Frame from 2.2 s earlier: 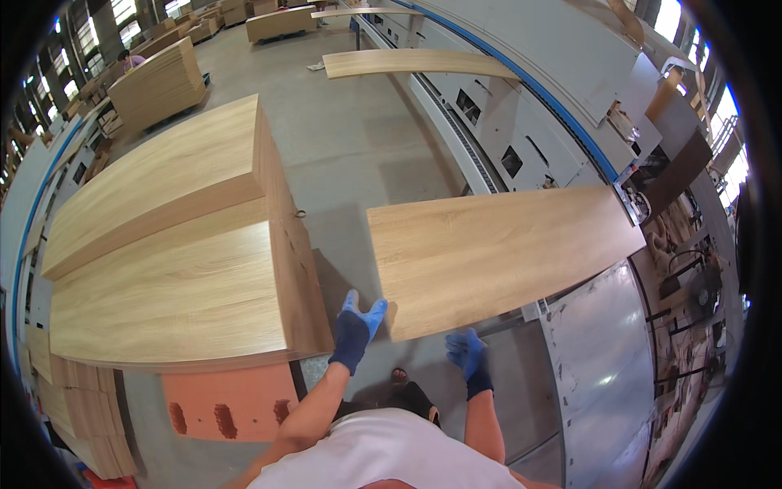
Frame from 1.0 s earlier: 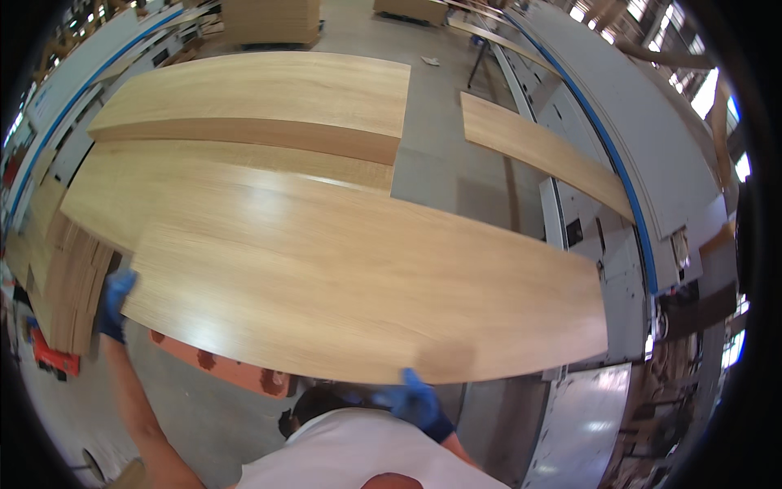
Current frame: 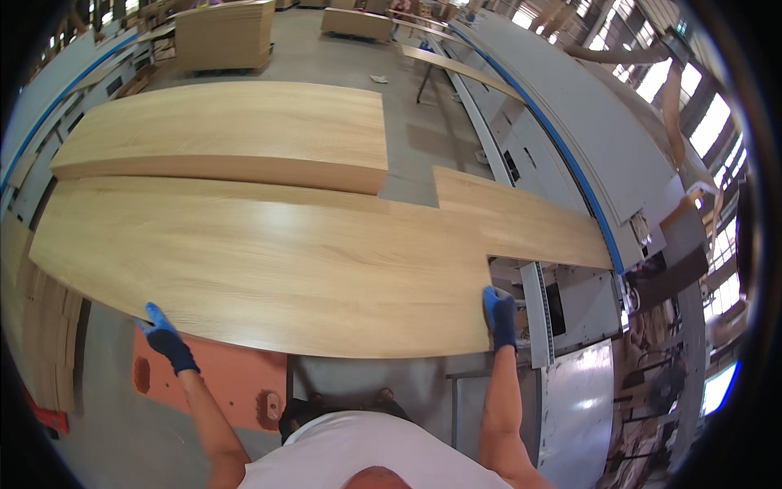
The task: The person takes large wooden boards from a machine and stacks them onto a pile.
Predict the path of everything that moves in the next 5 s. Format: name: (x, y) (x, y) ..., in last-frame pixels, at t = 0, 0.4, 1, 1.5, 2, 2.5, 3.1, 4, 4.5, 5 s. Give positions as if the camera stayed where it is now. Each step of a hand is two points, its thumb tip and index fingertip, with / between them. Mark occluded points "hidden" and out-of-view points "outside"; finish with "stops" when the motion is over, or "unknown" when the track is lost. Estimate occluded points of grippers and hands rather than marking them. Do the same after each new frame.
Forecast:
large light oak board: (257, 269) (234, 251) (225, 245) (250, 264) (250, 264) (250, 264) (250, 264) hidden hidden hidden
large light oak board: (528, 220) (528, 220) (528, 220) (528, 220) (588, 317) (521, 343) (305, 286) (208, 239) (198, 231) (168, 230)
left hand: (152, 301)/(143, 303) (100, 280)/(103, 293) (98, 281)/(102, 282) (395, 355)/(395, 353) (442, 360)/(441, 347) (312, 387)/(312, 357) (109, 327)/(109, 323) (114, 274)/(112, 278) (104, 285)/(107, 282) (364, 344)/(365, 347)
right hand: (500, 294)/(498, 298) (415, 279)/(418, 287) (364, 275)/(375, 282) (488, 366)/(478, 368) (551, 361)/(539, 351) (532, 370)/(535, 361) (344, 407)/(326, 390) (380, 254)/(376, 257) (373, 258)/(362, 257) (509, 339)/(496, 330)

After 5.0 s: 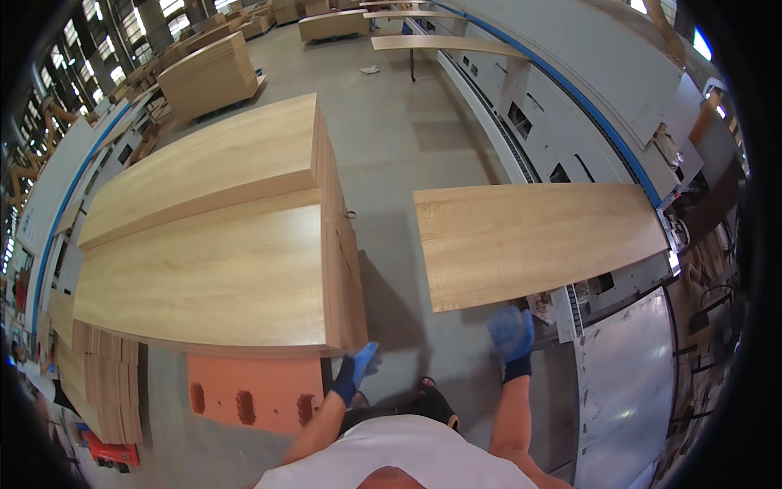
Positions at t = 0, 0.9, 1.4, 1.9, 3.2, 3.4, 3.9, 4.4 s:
large light oak board: (540, 238) (523, 297) (396, 314) (263, 292) (188, 280) (196, 275) stops
large light oak board: (450, 43) (450, 43) (450, 43) (450, 43) (450, 43) (450, 43) (450, 43) (534, 244)
left hand: (372, 345)/(377, 347) (403, 363)/(404, 352) (269, 396)/(281, 372) (101, 371)/(111, 372) (133, 322)/(137, 329) (137, 318)/(139, 320) (296, 356)/(305, 358) (413, 295)/(419, 297)
right hand: (527, 313)/(511, 306) (585, 334)/(575, 322) (553, 342)/(546, 325) (249, 437)/(237, 430) (329, 276)/(342, 284) (332, 275)/(346, 279) (440, 323)/(426, 321) (536, 301)/(523, 295)

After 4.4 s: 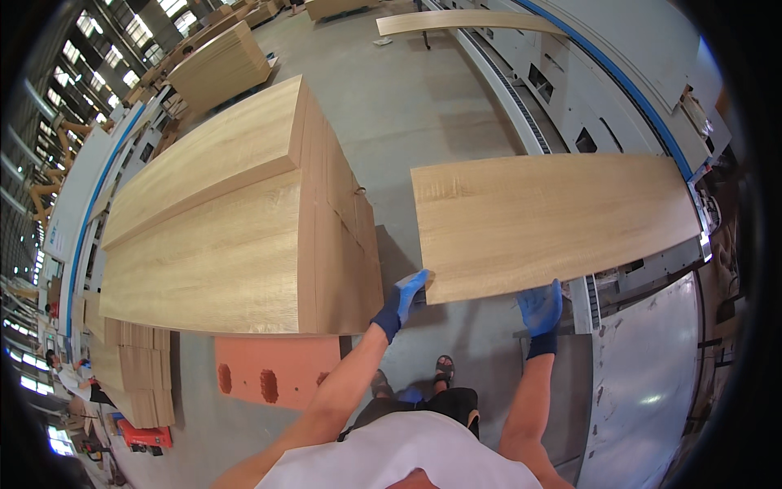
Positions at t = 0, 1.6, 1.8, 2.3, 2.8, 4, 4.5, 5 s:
large light oak board: (550, 220) (261, 274) (223, 283) (222, 269) (212, 263) (206, 268) stops
large light oak board: (470, 20) (470, 20) (470, 20) (470, 20) (470, 20) (559, 250) (508, 277) (297, 297)
left hand: (424, 274)/(431, 275) (142, 354)/(149, 346) (167, 369)/(172, 362) (189, 320)/(188, 323) (158, 313)/(163, 320) (447, 310)/(456, 307) (393, 351)/(398, 327) (191, 348)/(194, 339)
right hand: (557, 282)/(544, 275) (228, 353)/(225, 368) (243, 413)/(244, 414) (454, 229)/(455, 228) (341, 257)/(349, 256) (599, 304)/(587, 290) (637, 319)/(628, 300) (456, 348)/(441, 330)

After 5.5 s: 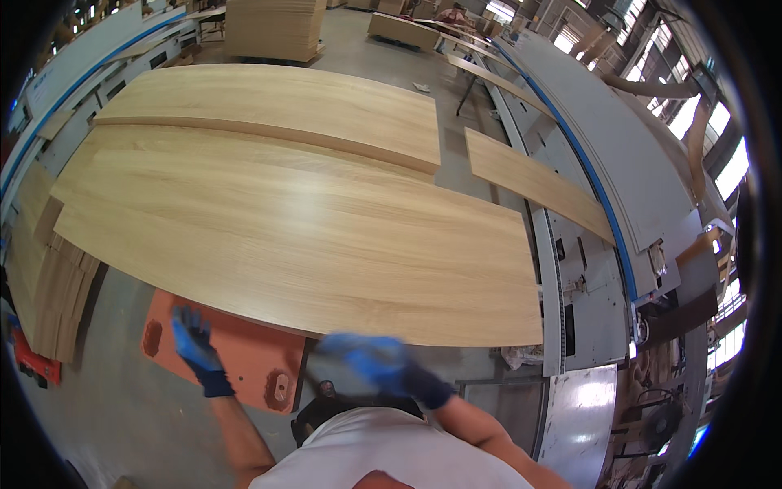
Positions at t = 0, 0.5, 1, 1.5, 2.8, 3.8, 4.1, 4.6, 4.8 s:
large light oak board: (305, 242) (281, 218) (274, 209) (242, 205) (308, 228) (308, 228) hidden hidden hidden
large light oak board: (541, 183) (541, 183) (541, 183) (541, 183) (523, 308) (281, 224) (274, 207) (262, 211) (260, 209)
left hand: (175, 321)/(179, 308) (183, 262)/(173, 260) (138, 236)/(132, 240) (131, 243)/(135, 243) (428, 364)/(423, 341) (202, 279)/(189, 272) (174, 241)/(160, 241) (129, 223)/(122, 225) (121, 230)/(114, 228)
right hand: (358, 360)/(338, 340) (486, 276)/(476, 274) (425, 265)/(426, 258) (418, 267)/(416, 260) (571, 376)/(567, 362) (526, 274)/(534, 259) (493, 273)/(483, 276) (430, 269)/(427, 278) (422, 269)/(422, 273)

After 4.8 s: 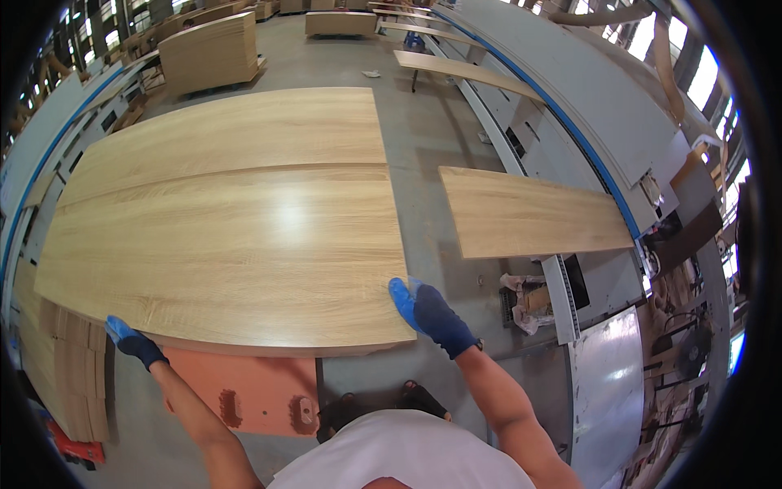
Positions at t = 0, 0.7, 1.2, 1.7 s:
large light oak board: (232, 257) (188, 257) stops
large light oak board: (538, 215) (570, 265) (572, 289) (487, 341)
left hand: (112, 317)/(106, 315) (439, 331)/(439, 330) (468, 357)/(462, 343) (361, 403)/(365, 372)
right hand: (396, 284)/(400, 285) (563, 330)/(552, 322) (590, 340)/(581, 331) (582, 338)/(571, 320)

